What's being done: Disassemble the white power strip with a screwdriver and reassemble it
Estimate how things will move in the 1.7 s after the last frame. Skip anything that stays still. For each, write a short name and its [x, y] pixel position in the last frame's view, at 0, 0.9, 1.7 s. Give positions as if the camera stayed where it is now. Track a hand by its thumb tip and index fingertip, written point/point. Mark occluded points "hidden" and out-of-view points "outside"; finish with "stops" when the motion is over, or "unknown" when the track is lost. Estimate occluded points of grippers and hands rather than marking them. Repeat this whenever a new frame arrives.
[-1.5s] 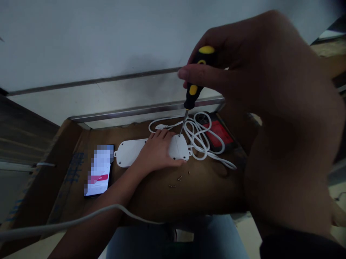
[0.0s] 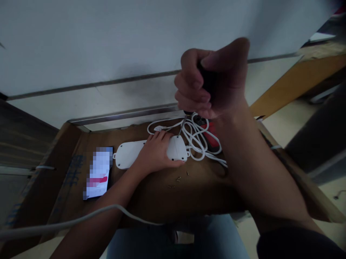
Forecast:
black and yellow screwdriver: [189, 112] [185, 93] [202, 62]
right hand: [202, 52]/[201, 85] [177, 48]/[170, 55] [184, 35]/[175, 50]

